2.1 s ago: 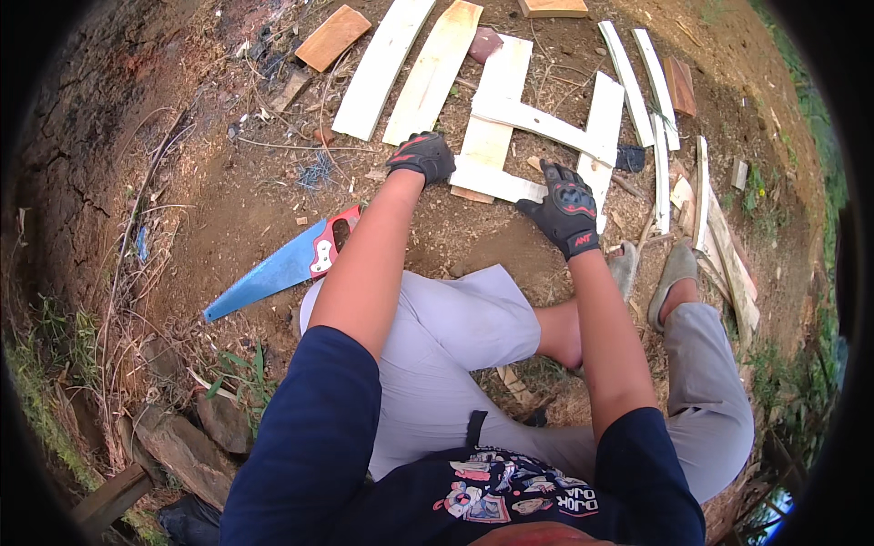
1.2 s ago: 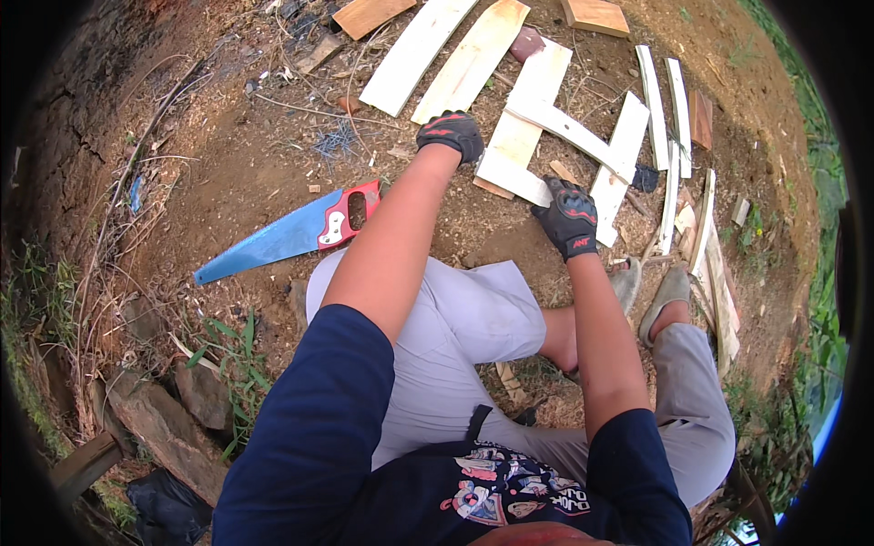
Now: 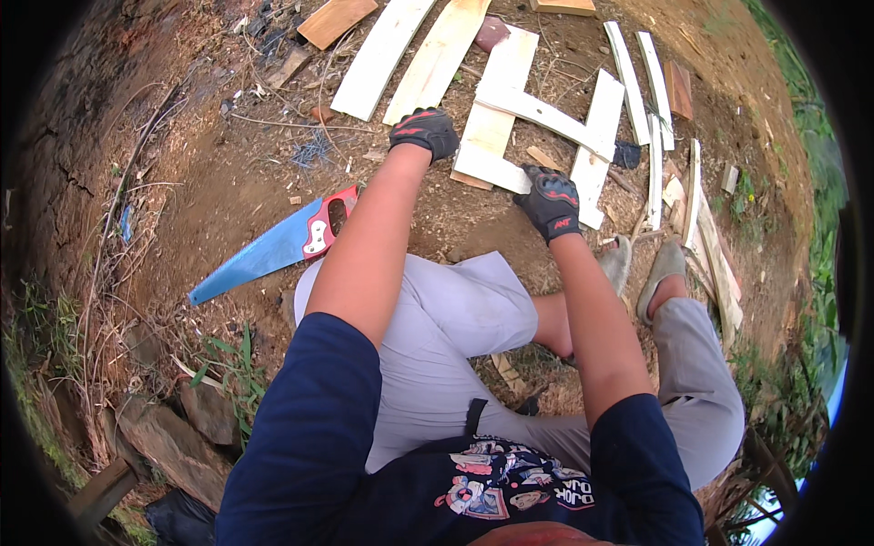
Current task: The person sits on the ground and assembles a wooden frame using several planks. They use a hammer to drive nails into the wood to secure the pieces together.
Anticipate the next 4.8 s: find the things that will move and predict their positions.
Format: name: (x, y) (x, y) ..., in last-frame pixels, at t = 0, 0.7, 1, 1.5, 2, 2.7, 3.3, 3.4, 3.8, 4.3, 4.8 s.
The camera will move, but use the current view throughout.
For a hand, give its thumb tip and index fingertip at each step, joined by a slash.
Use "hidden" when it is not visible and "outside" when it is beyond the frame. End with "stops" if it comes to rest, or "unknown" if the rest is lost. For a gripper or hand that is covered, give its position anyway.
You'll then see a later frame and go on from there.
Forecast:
green-handled claw hammer: hidden (616, 337) (616, 337) (616, 337) (616, 337) (616, 337) (616, 337) (616, 337) (611, 337) (653, 339) (722, 376)
left hand: (443, 137)/(439, 132) (446, 139)/(434, 133) (373, 86)/(354, 96) (321, 150)/(307, 139) (303, 132)/(295, 140) (435, 160)/(420, 149) (428, 167)/(416, 159) (426, 159)/(415, 153) (432, 151)/(429, 159) (459, 155)/(454, 160) (456, 148)/(448, 159)
right hand: (519, 196)/(528, 170) (640, 207)/(643, 213) (605, 239)/(631, 234) (596, 231)/(624, 227) (591, 225)/(615, 223) (716, 200)/(710, 175) (617, 400)/(621, 399) (618, 405)/(622, 405) (625, 416)/(628, 417) (630, 434)/(634, 437) (644, 442)/(645, 447)

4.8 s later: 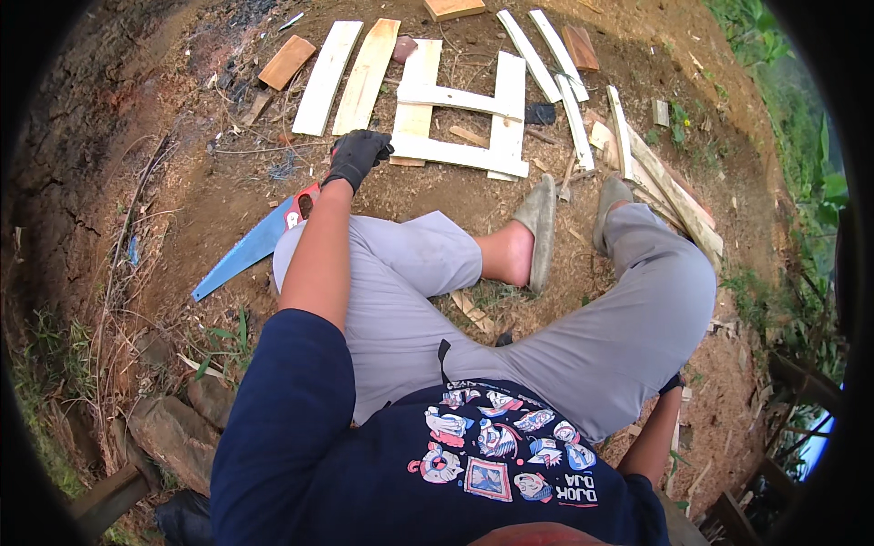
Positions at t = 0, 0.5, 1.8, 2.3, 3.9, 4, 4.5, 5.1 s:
green-handled claw hammer: (673, 246) (772, 241) (589, 142) (580, 144) (448, 166) stops
left hand: (388, 137)/(386, 149) (393, 123)/(390, 131) (391, 146)/(388, 141) (392, 144)/(379, 152) (408, 143)/(397, 143) stops
right hand: (650, 376)/(654, 382) (772, 294)/(762, 289) (624, 172)/(631, 188) (622, 179)/(627, 189) (471, 193)/(465, 184) (471, 193)/(465, 183) (477, 205)/(461, 180) (477, 202)/(460, 181)

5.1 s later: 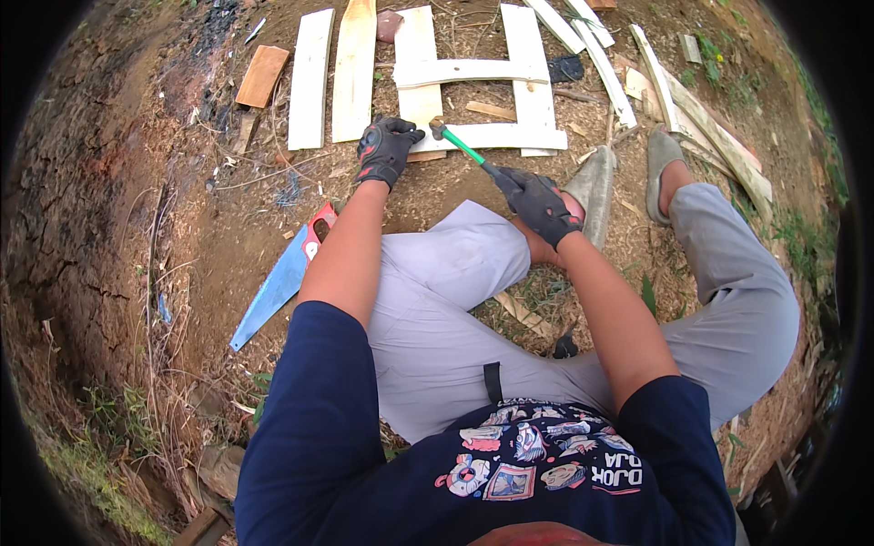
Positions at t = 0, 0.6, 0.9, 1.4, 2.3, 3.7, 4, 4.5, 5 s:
green-handled claw hammer: (470, 153) (471, 152) (469, 147) (445, 139) (447, 143) (466, 149) (466, 147) (451, 150) (459, 128)
left hand: (422, 135)/(411, 132) (427, 140)/(417, 137) (427, 137)/(416, 137) (427, 138)/(417, 134) (429, 138)/(419, 137) (415, 142)/(397, 139) (417, 140)/(403, 145) stops
right hand: (515, 189)/(491, 167) (505, 190)/(499, 180) (495, 184)/(496, 173) (476, 175)/(478, 163) (481, 174)/(483, 167) (492, 180)/(500, 175) (492, 179)/(501, 171) (483, 180)/(486, 171) (488, 172)/(486, 160)

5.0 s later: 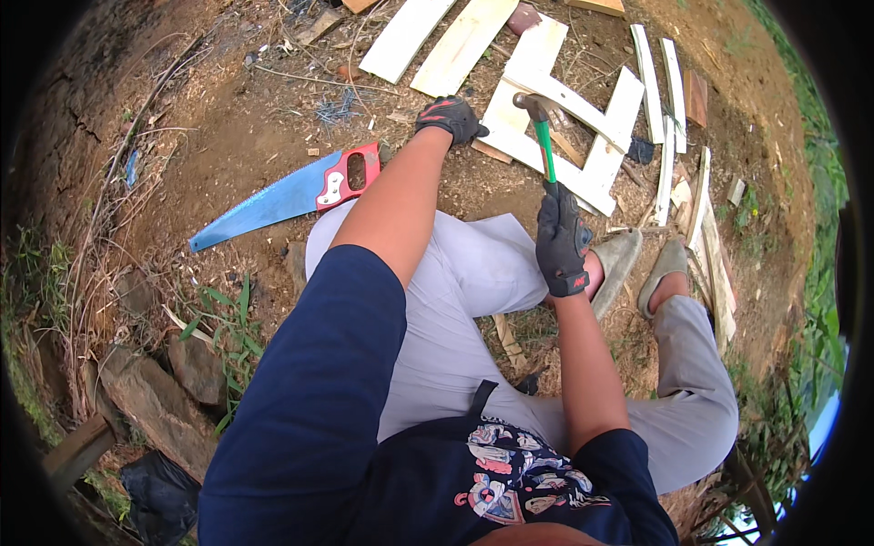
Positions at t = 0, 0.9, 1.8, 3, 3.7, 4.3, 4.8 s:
green-handled claw hammer: (545, 147) (530, 160) (526, 159) (535, 156) (553, 147) (534, 163) (533, 163)
left hand: (482, 129)/(464, 128) (481, 133)/(471, 130) (482, 132)/(471, 134) (483, 131)/(473, 131) (432, 30)/(422, 16) (434, 23)/(421, 11) (422, 22)/(417, 16)

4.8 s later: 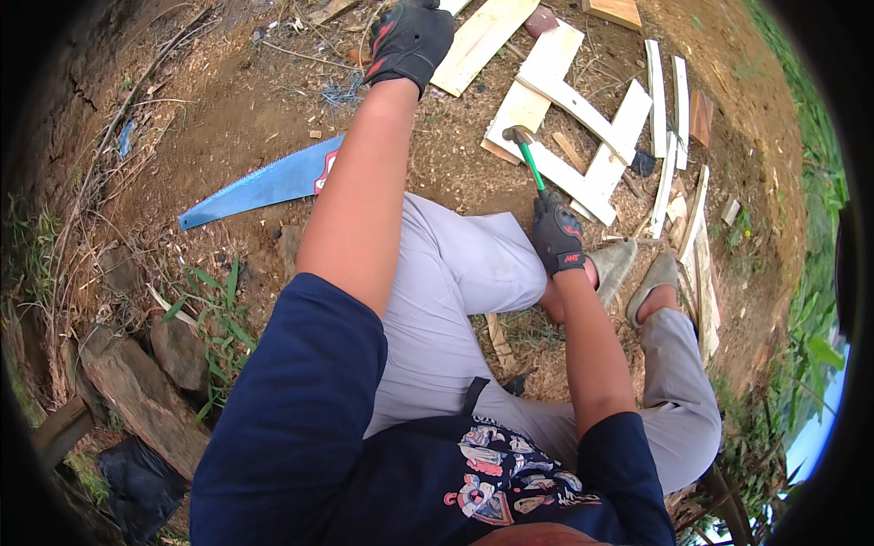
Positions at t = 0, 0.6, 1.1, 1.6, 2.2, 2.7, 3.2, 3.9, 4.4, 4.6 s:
green-handled claw hammer: (531, 165) (526, 165) (677, 281) (699, 285) (700, 295) (706, 299) (706, 291) stops
left hand: (436, 15)/(431, 9) (365, 20)/(356, 15) (344, 58)/(322, 66) (368, 87)/(363, 77) (376, 77)/(365, 64) (401, 62)/(390, 58) (517, 118)/(507, 109) (507, 134)/(497, 127) stops
right hand: (542, 202)/(548, 204) (535, 201)/(542, 207) (697, 299)/(708, 303) (718, 330)/(718, 341) (717, 334)/(717, 340) (718, 327)/(722, 350) (718, 326)/(717, 344) stops

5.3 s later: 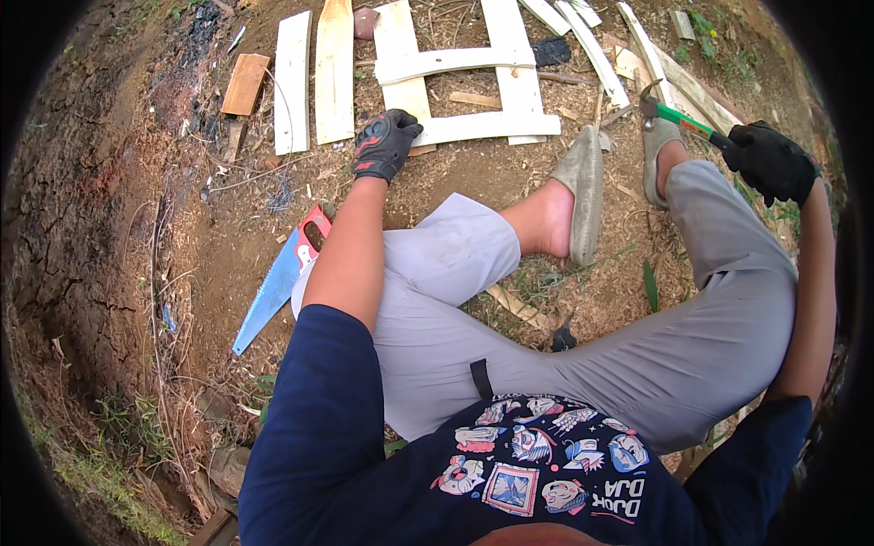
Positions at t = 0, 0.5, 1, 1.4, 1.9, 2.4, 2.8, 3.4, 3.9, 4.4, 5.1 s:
green-handled claw hammer: (686, 121) (679, 121) (686, 122) (687, 122) (684, 121) (537, 118) (458, 136) (455, 138) (457, 135) (458, 134) (465, 131)
left hand: (419, 129)/(412, 128) (413, 130)/(406, 127) (412, 129)/(404, 126) (412, 128)/(405, 126) (413, 129)/(405, 126) (428, 133)/(420, 129) (433, 129)/(425, 128) (436, 130)/(423, 130) (436, 135)/(427, 132) (434, 132)/(423, 129) (414, 133)/(391, 135)
right hand: (726, 147)/(742, 167) (719, 142)/(742, 162) (730, 153)/(739, 168) (710, 148)/(723, 169) (719, 147)/(724, 163) (587, 153)/(587, 140) (490, 175)/(499, 167) stops

